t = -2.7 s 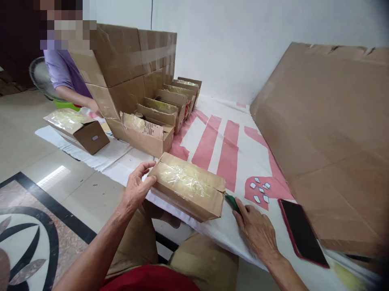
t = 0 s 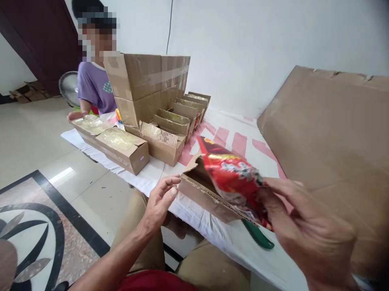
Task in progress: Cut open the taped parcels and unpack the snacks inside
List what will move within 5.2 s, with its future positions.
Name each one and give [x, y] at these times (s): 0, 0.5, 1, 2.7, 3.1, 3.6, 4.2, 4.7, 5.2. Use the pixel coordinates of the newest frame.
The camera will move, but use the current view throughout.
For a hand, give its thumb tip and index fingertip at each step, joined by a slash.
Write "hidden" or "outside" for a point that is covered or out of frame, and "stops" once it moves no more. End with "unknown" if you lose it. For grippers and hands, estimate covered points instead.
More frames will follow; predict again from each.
red snack bag: [234, 179] [153, 196] [167, 209] [185, 212] [179, 206] [186, 204] [201, 146] [168, 133] [172, 134]
left hand: [174, 183]/[177, 178] [133, 201]/[143, 182] [127, 183]/[141, 175] [180, 149]/[177, 147] [155, 196]/[162, 181] [158, 186]/[158, 163] [154, 145]/[144, 126] [172, 146]/[165, 135] [177, 145]/[175, 138]
right hand: [258, 189]/[251, 184] [186, 235]/[179, 211] [172, 218]/[174, 224] [190, 222]/[189, 227] [184, 214]/[184, 216] [199, 213]/[197, 210] [220, 156]/[218, 163] [170, 127]/[174, 126] [183, 132]/[184, 134]

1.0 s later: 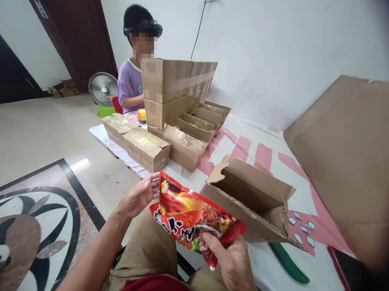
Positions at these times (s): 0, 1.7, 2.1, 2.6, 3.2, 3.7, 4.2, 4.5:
red snack bag: [194, 220] [208, 224] [207, 219] [221, 220] [255, 162] [191, 138] [193, 139] [194, 139]
left hand: [156, 187]/[167, 179] [202, 155]/[198, 153] [185, 204]/[187, 188] [192, 195]/[185, 169] [189, 152]/[178, 131] [194, 152]/[186, 139] [196, 151]/[195, 143] [198, 159]/[198, 150]
right hand: [200, 231]/[199, 237] [216, 237]/[213, 243] [212, 229]/[209, 230] [235, 231]/[228, 227] [273, 175]/[267, 181] [193, 132]/[197, 132] [207, 138]/[207, 140] unknown

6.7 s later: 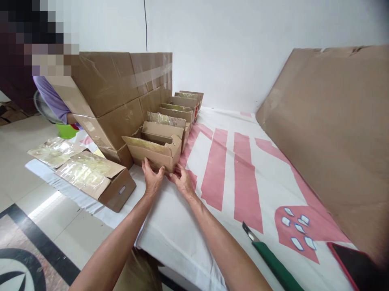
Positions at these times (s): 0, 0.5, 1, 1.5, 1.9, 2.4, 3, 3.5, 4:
green utility knife: [270, 259] [270, 259] [270, 259] [270, 259] [270, 259] [270, 259] [325, 276] [208, 248] [191, 240]
taped cardboard parcel with notched flaps: [154, 150] [163, 139] stops
taped cardboard parcel: [96, 179] [96, 179] [96, 179] [94, 175] [162, 215] [204, 244] [208, 244] [203, 250] [196, 248]
left hand: [163, 167]/[146, 156] [170, 154]/[154, 145] [175, 167]/[163, 150] [96, 228]/[83, 210] [99, 238]/[89, 217] [168, 234]/[171, 220] [158, 214]/[165, 203] [163, 224]/[170, 205] [164, 239]/[169, 204]
right hand: [170, 174]/[173, 163] [176, 176]/[176, 167] [174, 171]/[173, 165] [99, 197]/[110, 159] [195, 244]/[189, 193] [292, 282]/[283, 252] [332, 272]/[308, 261] [215, 252]/[203, 234] [198, 240]/[203, 237]

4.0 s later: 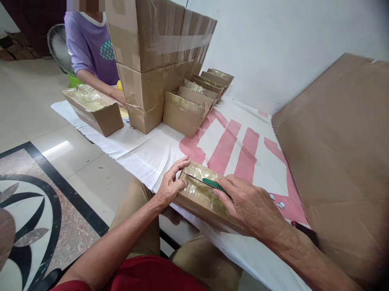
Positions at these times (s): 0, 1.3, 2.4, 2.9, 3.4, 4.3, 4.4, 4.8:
green utility knife: [211, 184] [227, 194] [244, 203] [273, 217] hidden hidden hidden hidden
taped cardboard parcel: [205, 196] [212, 201] [214, 201] [214, 201] [215, 201] [213, 212] [213, 212] [219, 214]
left hand: [185, 184]/[191, 164] [185, 182]/[191, 164] [187, 183]/[191, 164] [187, 183]/[191, 164] [188, 182]/[190, 164] [176, 200]/[183, 202] [171, 202]/[184, 203] [209, 207]/[212, 205]
right hand: [217, 185]/[216, 188] [239, 199]/[236, 202] [252, 210]/[249, 213] [280, 220]/[283, 228] unknown

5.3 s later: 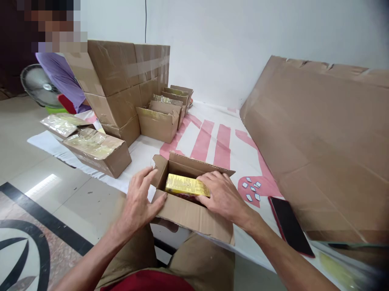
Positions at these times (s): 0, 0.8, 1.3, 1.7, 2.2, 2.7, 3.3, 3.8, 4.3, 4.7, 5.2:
taped cardboard parcel: [194, 200] [197, 187] [197, 187] [197, 187] [197, 187] [197, 187] [196, 187] [155, 140] [147, 134] [149, 133] [157, 124]
yellow snack box: [187, 187] [238, 162] [235, 66] [157, 130] [151, 132] [152, 132] [153, 132] hidden hidden hidden hidden
left hand: [162, 190]/[159, 171] [191, 155]/[189, 133] [171, 94]/[163, 79] [151, 150]/[147, 144] [160, 144]/[151, 135] unknown
right hand: [198, 192]/[197, 184] [261, 153]/[248, 135] [262, 95]/[271, 79] [176, 135]/[178, 129] [160, 134]/[162, 132] [183, 134]/[185, 134] [219, 216]/[231, 179] [171, 154]/[182, 131] [169, 150]/[177, 140] [177, 154]/[179, 148] [178, 156]/[178, 149]

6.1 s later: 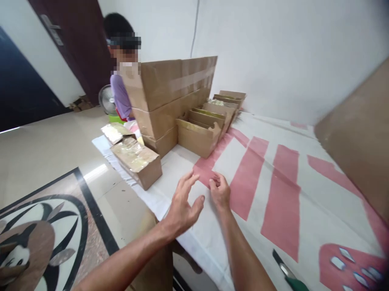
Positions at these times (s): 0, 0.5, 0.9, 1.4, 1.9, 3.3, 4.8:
green utility knife: [291, 277] [291, 277] [291, 277] [291, 277] outside [328, 273] outside
cardboard parcel with crinkled tape: [137, 162] [133, 160] [157, 187] [229, 252] [227, 250] [228, 250] [226, 256]
left hand: [199, 194]/[199, 175] [127, 190]/[123, 178] [124, 194]/[119, 181] [190, 223]/[191, 204] [185, 226]/[183, 197] [182, 219]/[184, 203] [197, 203]/[205, 193]
right hand: [209, 179]/[211, 172] [131, 175]/[146, 146] [172, 206]/[177, 170] outside/[313, 273] outside/[308, 290] [321, 277]/[314, 276] [233, 208]/[234, 213]

